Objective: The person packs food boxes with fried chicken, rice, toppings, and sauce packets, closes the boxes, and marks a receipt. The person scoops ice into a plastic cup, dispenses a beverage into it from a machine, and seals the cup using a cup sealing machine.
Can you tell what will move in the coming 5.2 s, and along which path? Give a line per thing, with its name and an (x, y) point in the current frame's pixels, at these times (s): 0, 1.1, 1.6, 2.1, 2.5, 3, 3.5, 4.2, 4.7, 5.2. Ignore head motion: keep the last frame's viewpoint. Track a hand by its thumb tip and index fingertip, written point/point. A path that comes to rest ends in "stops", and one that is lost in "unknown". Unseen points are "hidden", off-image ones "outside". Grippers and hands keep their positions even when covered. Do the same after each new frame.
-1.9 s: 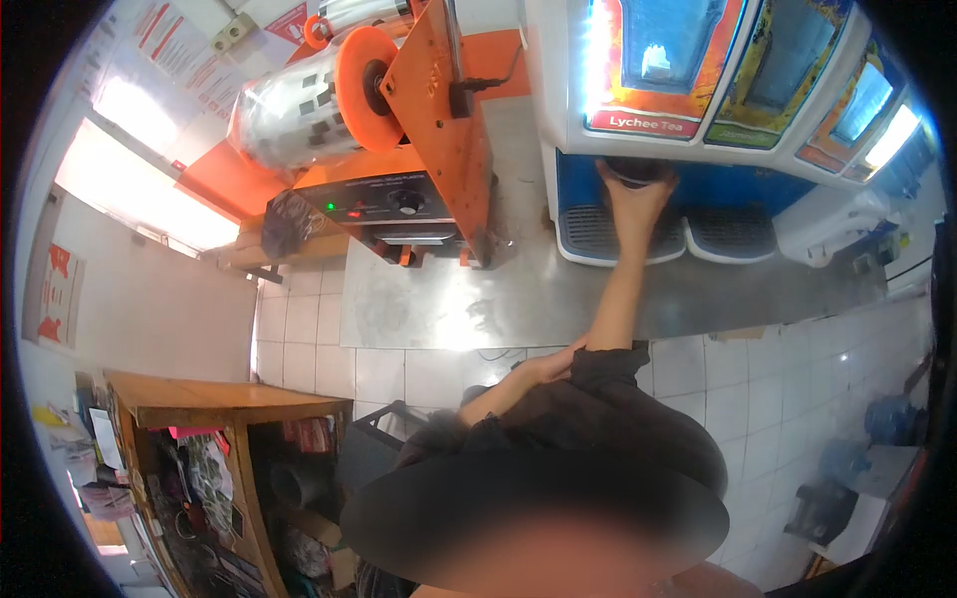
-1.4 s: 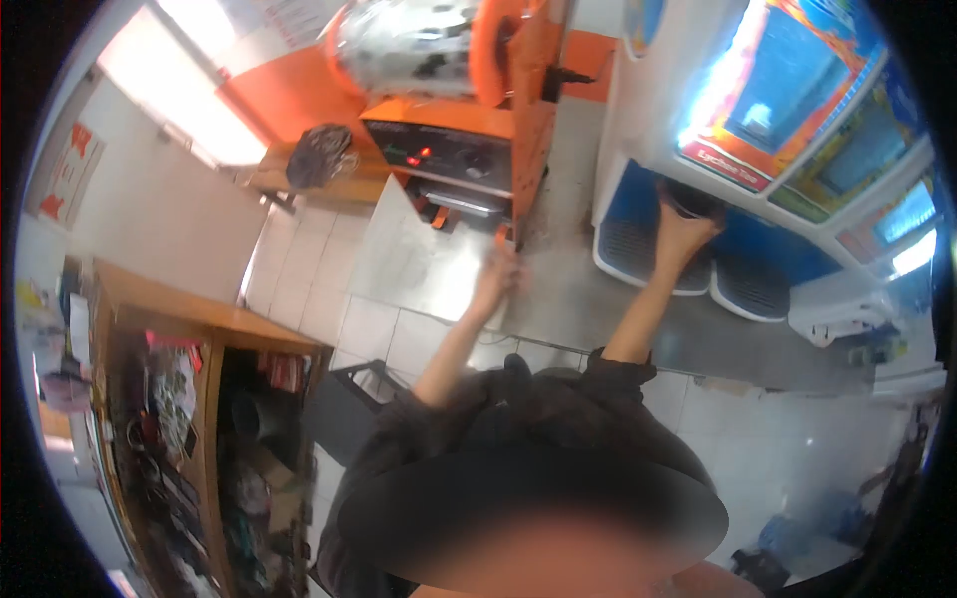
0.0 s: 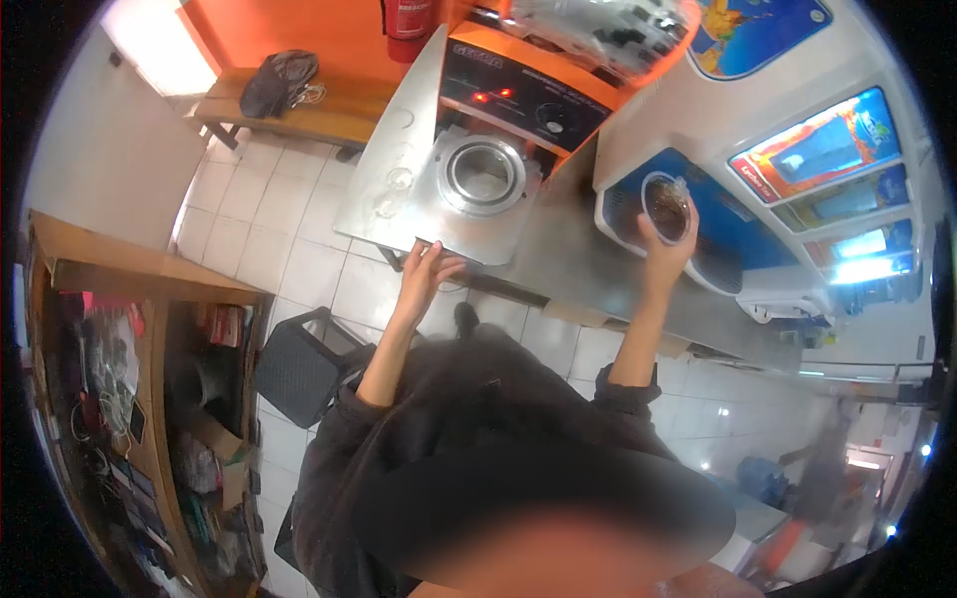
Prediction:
plastic drink cup: (665, 208) (478, 171) (477, 170) (474, 173) (451, 192) (430, 208) hidden hidden hidden hidden
metal sliding tray of the cup sealer: (476, 194) (474, 197) (472, 197) (470, 197) (441, 216) (428, 221) (432, 205) (461, 161) (479, 142) (482, 139)
roll of printed sealing film: (613, 27) (613, 27) (613, 27) (613, 27) (613, 27) outside outside (611, 16) (606, 40) (606, 40)
left hand: (437, 243)/(441, 239) (465, 206)/(464, 199) (457, 201)/(455, 193) (459, 213)/(456, 203) (430, 248)/(434, 237) (434, 248)/(435, 238) (443, 252)/(446, 231) (467, 186)/(473, 184) (480, 153)/(487, 152) (483, 149)/(487, 151)
right hand: (638, 214)/(686, 194) (469, 199)/(500, 150) (480, 195)/(501, 142) (474, 197)/(490, 146) (495, 113)/(497, 86) (536, 22)/outside outside outside outside outside

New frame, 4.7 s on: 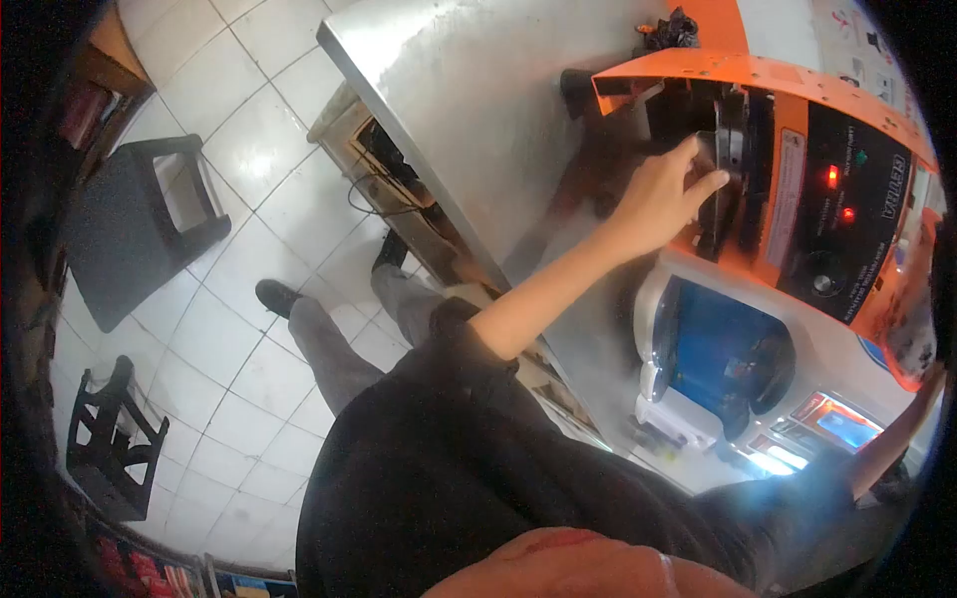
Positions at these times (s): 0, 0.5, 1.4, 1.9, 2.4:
metal sliding tray of the cup sealer: (724, 161) (722, 158) (721, 168) (711, 176) (704, 169)
left hand: (725, 182)/(704, 173) (723, 175)/(702, 169) (723, 178)/(710, 156) (721, 170)/(708, 148) (717, 168)/(700, 152)

